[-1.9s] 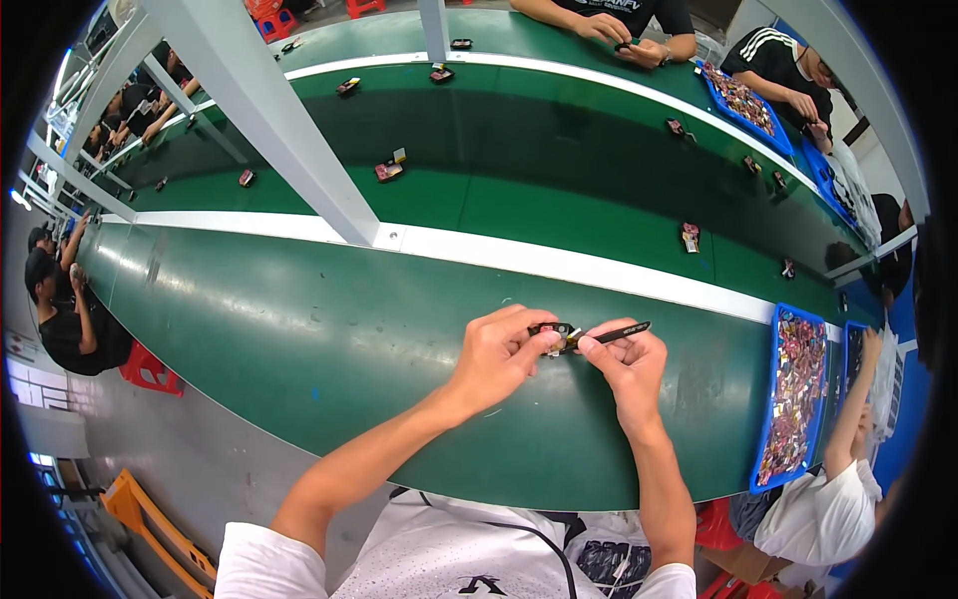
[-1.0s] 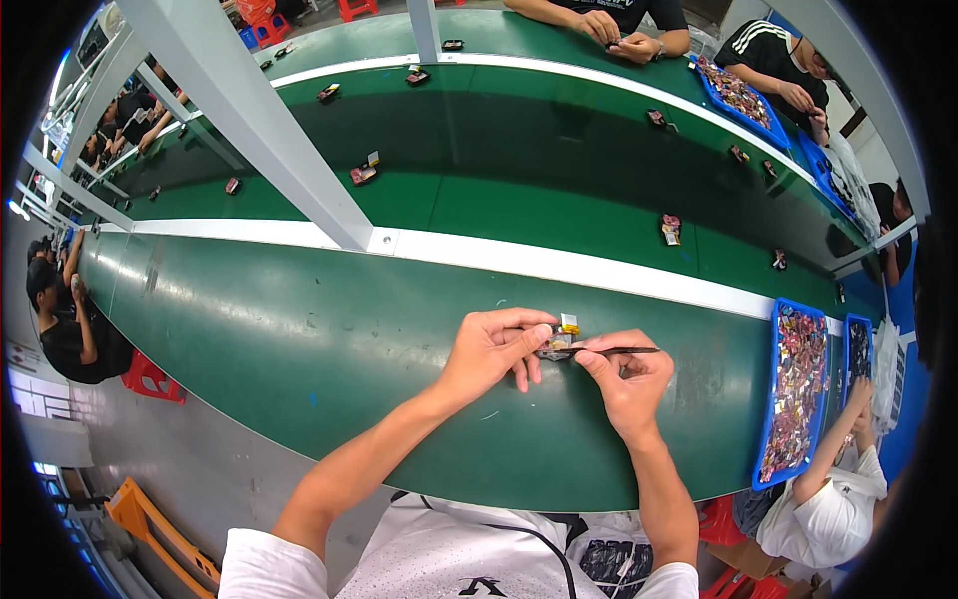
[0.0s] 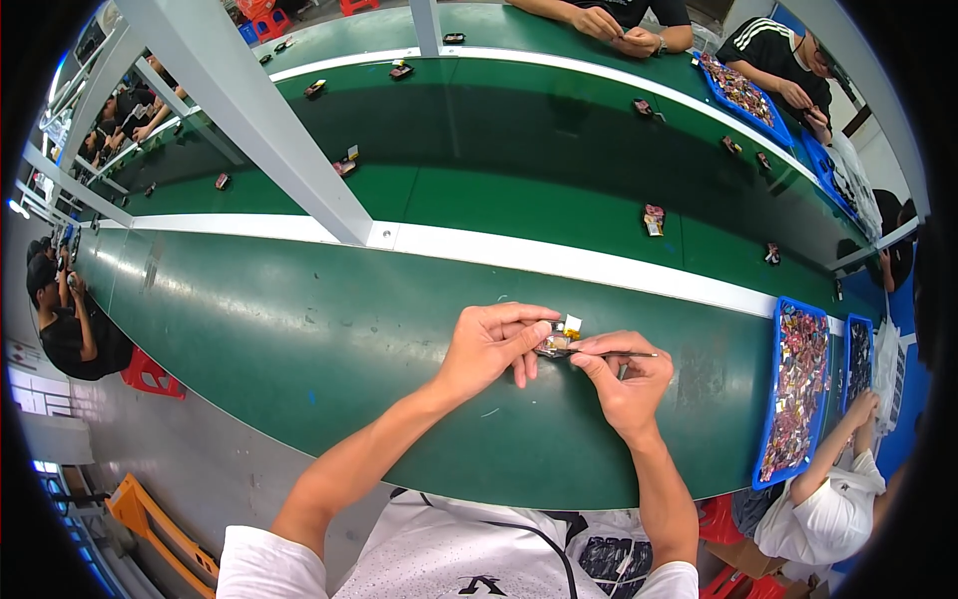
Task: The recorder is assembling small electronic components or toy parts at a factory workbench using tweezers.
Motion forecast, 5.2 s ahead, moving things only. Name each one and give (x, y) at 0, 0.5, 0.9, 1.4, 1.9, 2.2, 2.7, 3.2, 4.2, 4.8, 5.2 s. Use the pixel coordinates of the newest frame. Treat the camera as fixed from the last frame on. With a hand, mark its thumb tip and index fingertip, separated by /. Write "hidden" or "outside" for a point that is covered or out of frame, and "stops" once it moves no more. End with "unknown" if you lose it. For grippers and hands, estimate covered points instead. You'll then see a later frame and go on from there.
black tweezers: (611, 353) (611, 352) (608, 354) (604, 354) (600, 359) (597, 363) (601, 371) (591, 379) (597, 344) (585, 342) (598, 335)
small electronic module in black casing: (558, 338) (556, 339) (555, 339) (552, 342) (549, 337) (549, 337) (551, 341) (550, 337) (463, 161) (427, 163) (427, 163)
small electronic module in black casing: (654, 220) (654, 220) (654, 220) (654, 220) (654, 220) (654, 220) (654, 220) (654, 220) (654, 220) (564, 222) (572, 318)
left hand: (543, 326)/(556, 318) (543, 328)/(554, 317) (543, 330)/(555, 318) (542, 331)/(551, 324) (539, 329)/(549, 319) (539, 331)/(548, 319) (540, 332)/(549, 321) (548, 340)/(550, 322) (452, 151)/(427, 142) (520, 187)/(514, 180) (514, 262)/(506, 263)
right hand: (576, 352)/(585, 348) (575, 352)/(585, 348) (575, 353)/(584, 349) (573, 356)/(582, 349) (574, 358)/(585, 349) (569, 361)/(581, 354) (568, 364)/(577, 361) (563, 363)/(570, 366) (572, 339)/(586, 333) stops

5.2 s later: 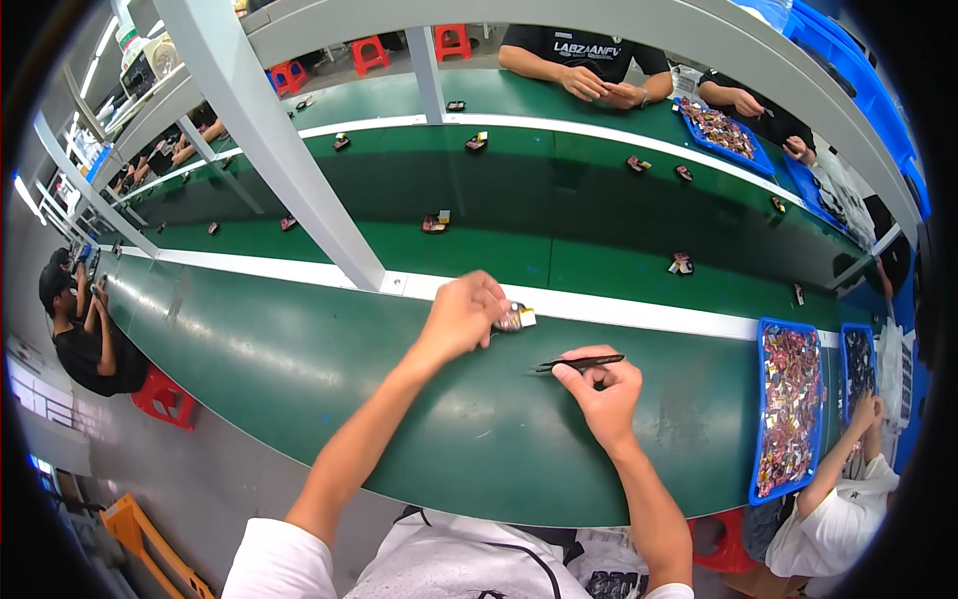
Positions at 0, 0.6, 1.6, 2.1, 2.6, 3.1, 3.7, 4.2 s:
black tweezers: (579, 362) (590, 364) (585, 366) (586, 364) (589, 366) (587, 381) stops
small electronic module in black casing: (513, 316) (523, 354) (528, 361) (532, 365) (534, 366) (538, 365) (541, 369) hidden
left hand: (506, 304)/(500, 306) (525, 354)/(525, 350) (525, 354)/(527, 351) (526, 359)/(531, 354) (526, 353)/(535, 355) stops

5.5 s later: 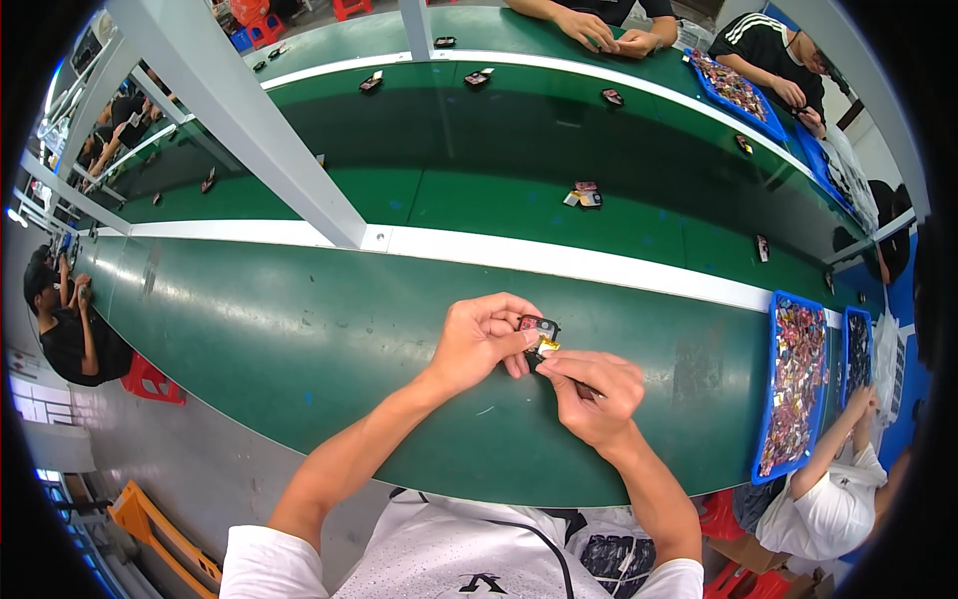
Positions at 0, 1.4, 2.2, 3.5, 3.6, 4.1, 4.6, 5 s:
black tweezers: (576, 383) (567, 350) (597, 332) (595, 333) (596, 331) (600, 330) (601, 331) (605, 346)
small electronic module in black casing: (540, 338) (363, 175) stops
small electronic module in black casing: (585, 195) (552, 193) (527, 320) (544, 333) (544, 333) (548, 328) (547, 326) (549, 335)
left hand: (532, 333)/(538, 318) (546, 183)/(545, 176) (518, 303)/(519, 301) (534, 321)/(539, 317) (534, 322)/(540, 318) (538, 322)/(545, 313) (536, 320)/(543, 310) (536, 317)/(551, 322)
right hand: (548, 362)/(552, 365) (547, 345)/(560, 340) (574, 337)/(583, 327) (566, 335)/(571, 331) (568, 334)/(572, 329) (574, 335)/(576, 327) (573, 335)/(577, 326) (571, 343)/(579, 339)

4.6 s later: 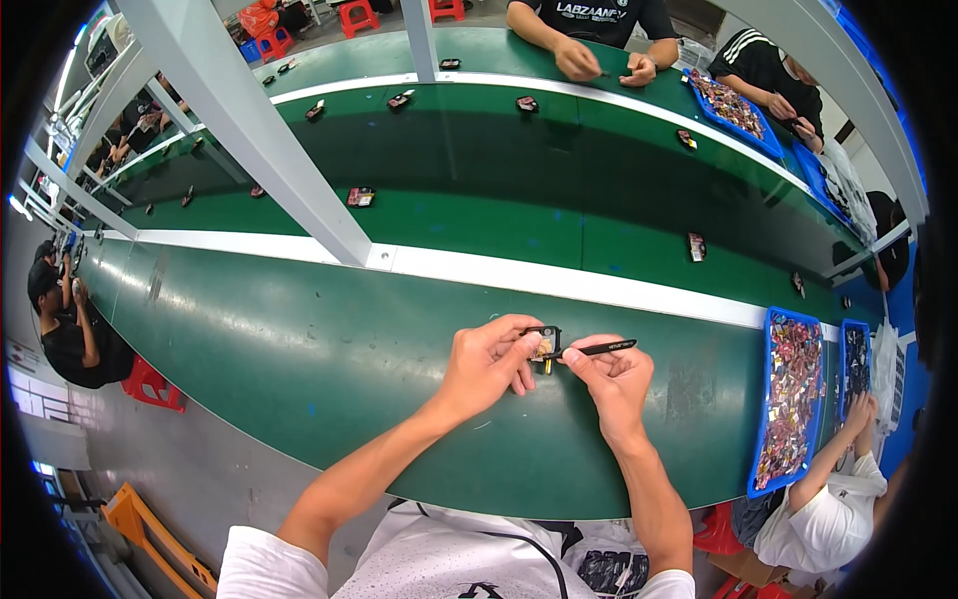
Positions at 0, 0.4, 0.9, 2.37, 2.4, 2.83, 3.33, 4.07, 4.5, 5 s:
black tweezers: (597, 349) (601, 363) (600, 367) (590, 379) (589, 379) (580, 387) (585, 381) (592, 356) (578, 367) (574, 363)
small electronic module in black casing: (545, 344) (547, 353) (546, 353) (545, 350) (545, 351) (543, 351) (544, 351) (468, 204) (430, 198) (430, 198)
small electronic module in black casing: (696, 247) (696, 247) (696, 247) (696, 247) (696, 247) (696, 247) (696, 247) (696, 247) (696, 247) (634, 243)
left hand: (534, 338)/(541, 329) (534, 335)/(548, 341) (535, 338)/(549, 334) (540, 345)/(550, 335) (540, 346)/(550, 335) (538, 346)/(544, 335) (538, 345)/(545, 334) (460, 198)/(464, 196) (567, 189)/(569, 184) (588, 215)/(584, 208)
right hand: (570, 353)/(574, 345) (568, 361)/(576, 357) (565, 366)/(574, 362) (561, 370)/(568, 368) (560, 371)/(567, 369) (554, 374)/(557, 375) (559, 371)/(560, 371) (568, 350)/(582, 346) (558, 357)/(571, 354) (558, 358)/(570, 355)

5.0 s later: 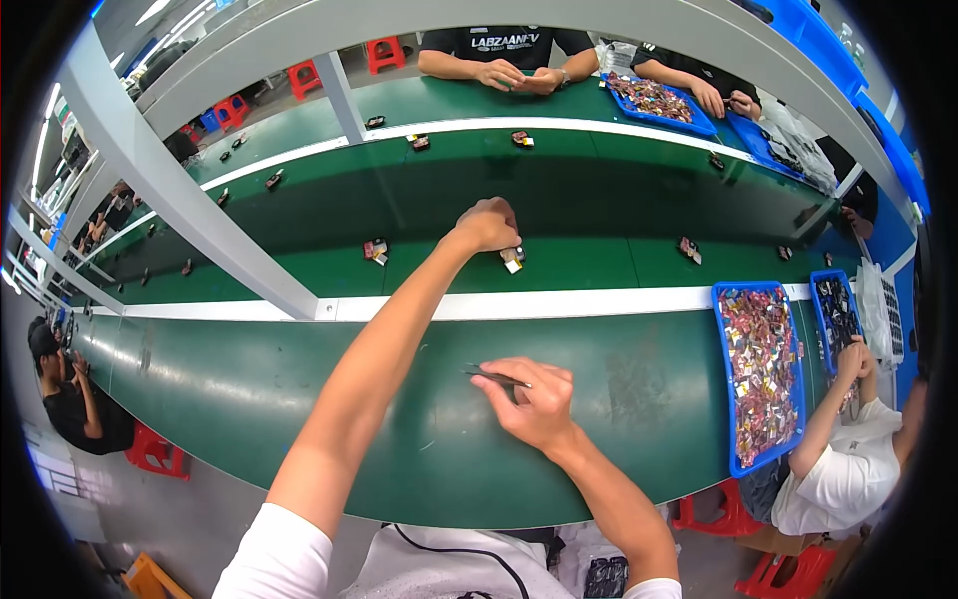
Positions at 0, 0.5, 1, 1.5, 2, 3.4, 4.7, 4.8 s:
black tweezers: (498, 377) (517, 363) (526, 365) (526, 363) (528, 363) (532, 359) (529, 377) (528, 378)
small electronic module in black casing: (512, 256) (441, 346) (437, 368) (442, 364) stops
left hand: (513, 240)/(509, 234) (459, 327)/(462, 323) (469, 357)/(470, 353) (472, 359)/(472, 351) (473, 360)/(473, 352) (474, 359)/(482, 355) (473, 370)/(483, 355) (473, 370)/(483, 355)
right hand: (484, 376)/(493, 371) (493, 368)/(503, 358) (500, 368)/(508, 363) (499, 371)/(507, 363) (503, 369)/(508, 363) (505, 367)/(511, 360) (500, 380)/(504, 375) (500, 381)/(504, 375)

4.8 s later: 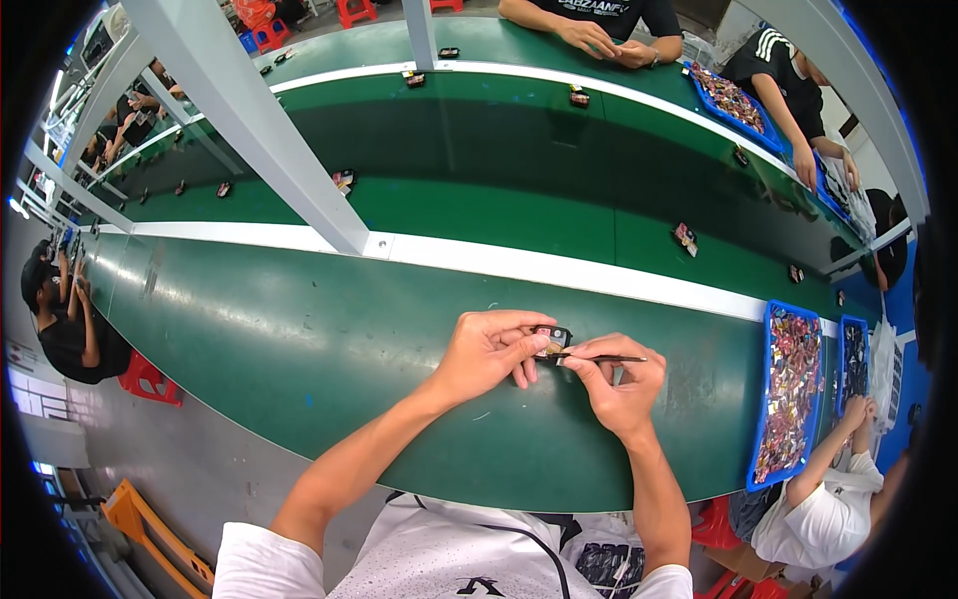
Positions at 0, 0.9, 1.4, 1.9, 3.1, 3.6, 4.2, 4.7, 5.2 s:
black tweezers: (603, 358) (603, 360) (600, 356) (594, 360) (581, 367) (587, 347) (579, 346) (581, 344) (599, 339)
small electronic module in black casing: (552, 343) (552, 351) (547, 338) (548, 340) (542, 338) (477, 199) (439, 191) stops
small electronic module in black casing: (686, 238) (686, 238) (686, 238) (686, 238) (686, 238) (686, 238) (627, 223) (615, 247) (546, 344)
left hand: (542, 339)/(552, 323) (541, 340)/(552, 330) (532, 324)/(542, 318) (536, 330)/(545, 323) (539, 334)/(542, 326) (481, 197)/(476, 191) (592, 196)/(585, 197) (568, 218)/(557, 220) (539, 317)/(536, 317)
right hand: (571, 356)/(580, 351) (568, 360)/(578, 355) (571, 354)/(582, 346) (563, 358)/(572, 351) (558, 359)/(562, 358) (566, 341)/(579, 337) (561, 342)/(574, 338) (562, 345)/(574, 335) (573, 341)/(581, 335)

